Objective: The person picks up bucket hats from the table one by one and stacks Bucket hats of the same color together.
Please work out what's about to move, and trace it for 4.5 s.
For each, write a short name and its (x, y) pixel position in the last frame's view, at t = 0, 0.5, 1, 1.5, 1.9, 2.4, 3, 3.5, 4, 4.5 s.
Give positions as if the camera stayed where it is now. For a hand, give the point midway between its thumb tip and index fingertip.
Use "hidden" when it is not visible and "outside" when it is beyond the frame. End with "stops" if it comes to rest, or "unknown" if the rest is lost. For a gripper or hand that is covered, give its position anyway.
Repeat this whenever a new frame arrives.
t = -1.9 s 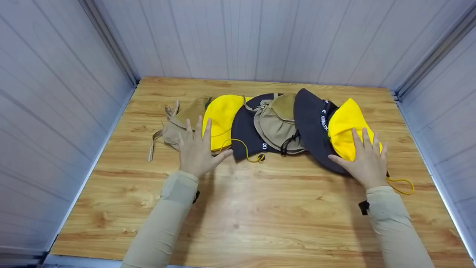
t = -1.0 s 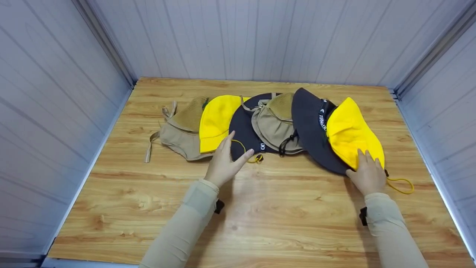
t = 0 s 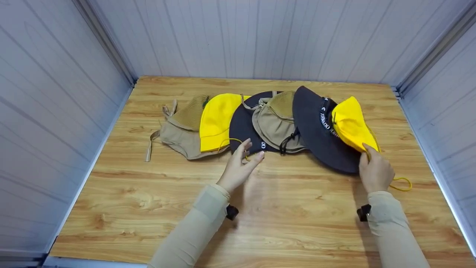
yellow bucket hat: (353, 126) (351, 126) (338, 136) (322, 138) (310, 140) (308, 142) (313, 146) (316, 149) (318, 150) (320, 153)
left hand: (254, 143) (261, 149) (276, 155) (298, 160) (297, 155) (287, 150) (289, 152) (292, 155) stops
right hand: (362, 146) (355, 135) (330, 136) (307, 136) (297, 138) (300, 136) (333, 137) (341, 141) (345, 153) (353, 160)

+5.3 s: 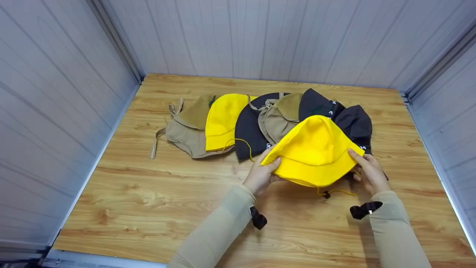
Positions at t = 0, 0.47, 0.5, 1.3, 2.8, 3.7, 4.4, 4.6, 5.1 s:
yellow bucket hat: (314, 151) (307, 151) (306, 151) (278, 156) (225, 183) (218, 193) stops
left hand: (278, 150) (267, 148) (266, 148) (236, 145) (188, 166) (182, 178) stops
right hand: (351, 152) (339, 145) (338, 145) (315, 153) (264, 184) (257, 193) stops

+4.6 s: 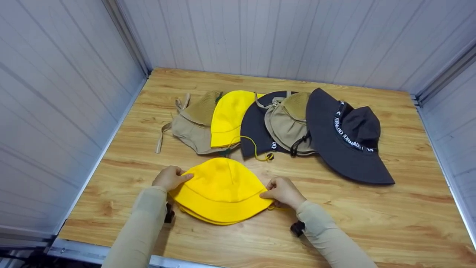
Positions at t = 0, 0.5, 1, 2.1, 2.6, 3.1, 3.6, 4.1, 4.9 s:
left hand: (186, 175) (186, 174) (185, 175) (182, 172) (184, 170) (184, 170) (187, 168) (199, 167) (247, 173)
right hand: (262, 193) (261, 193) (260, 193) (277, 163) (321, 154) (328, 156) (334, 155) (339, 156) (341, 161)

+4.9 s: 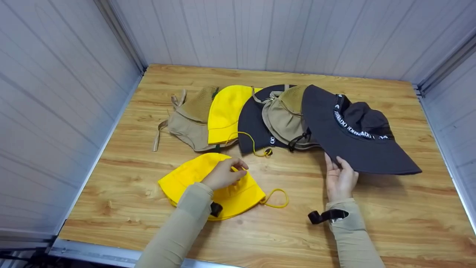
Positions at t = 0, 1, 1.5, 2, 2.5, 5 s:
dark gray lettered bucket hat: (353, 133) (332, 134) (320, 133) (317, 133) (311, 139) (328, 186)
left hand: (245, 169) (279, 143) (274, 134) (269, 132) (268, 138) (261, 160)
right hand: (340, 155) (327, 159) (322, 166) (322, 166) (331, 160) (368, 189)

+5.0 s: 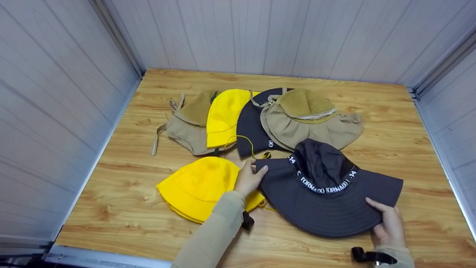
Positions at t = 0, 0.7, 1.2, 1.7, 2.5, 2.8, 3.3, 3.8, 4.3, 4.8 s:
right hand: (367, 191) (362, 192) (362, 194) (361, 194) (362, 190) (368, 192) (378, 192) stops

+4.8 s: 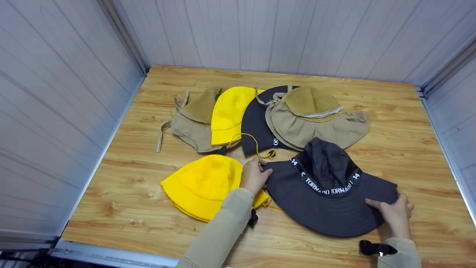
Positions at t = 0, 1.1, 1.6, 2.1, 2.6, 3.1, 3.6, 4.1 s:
left hand: (267, 166) (240, 133) (217, 130) (212, 133) (215, 135) (219, 138) stops
right hand: (382, 193) (382, 193) (382, 193) (381, 193) (380, 190) (367, 168) (327, 152) (297, 146)

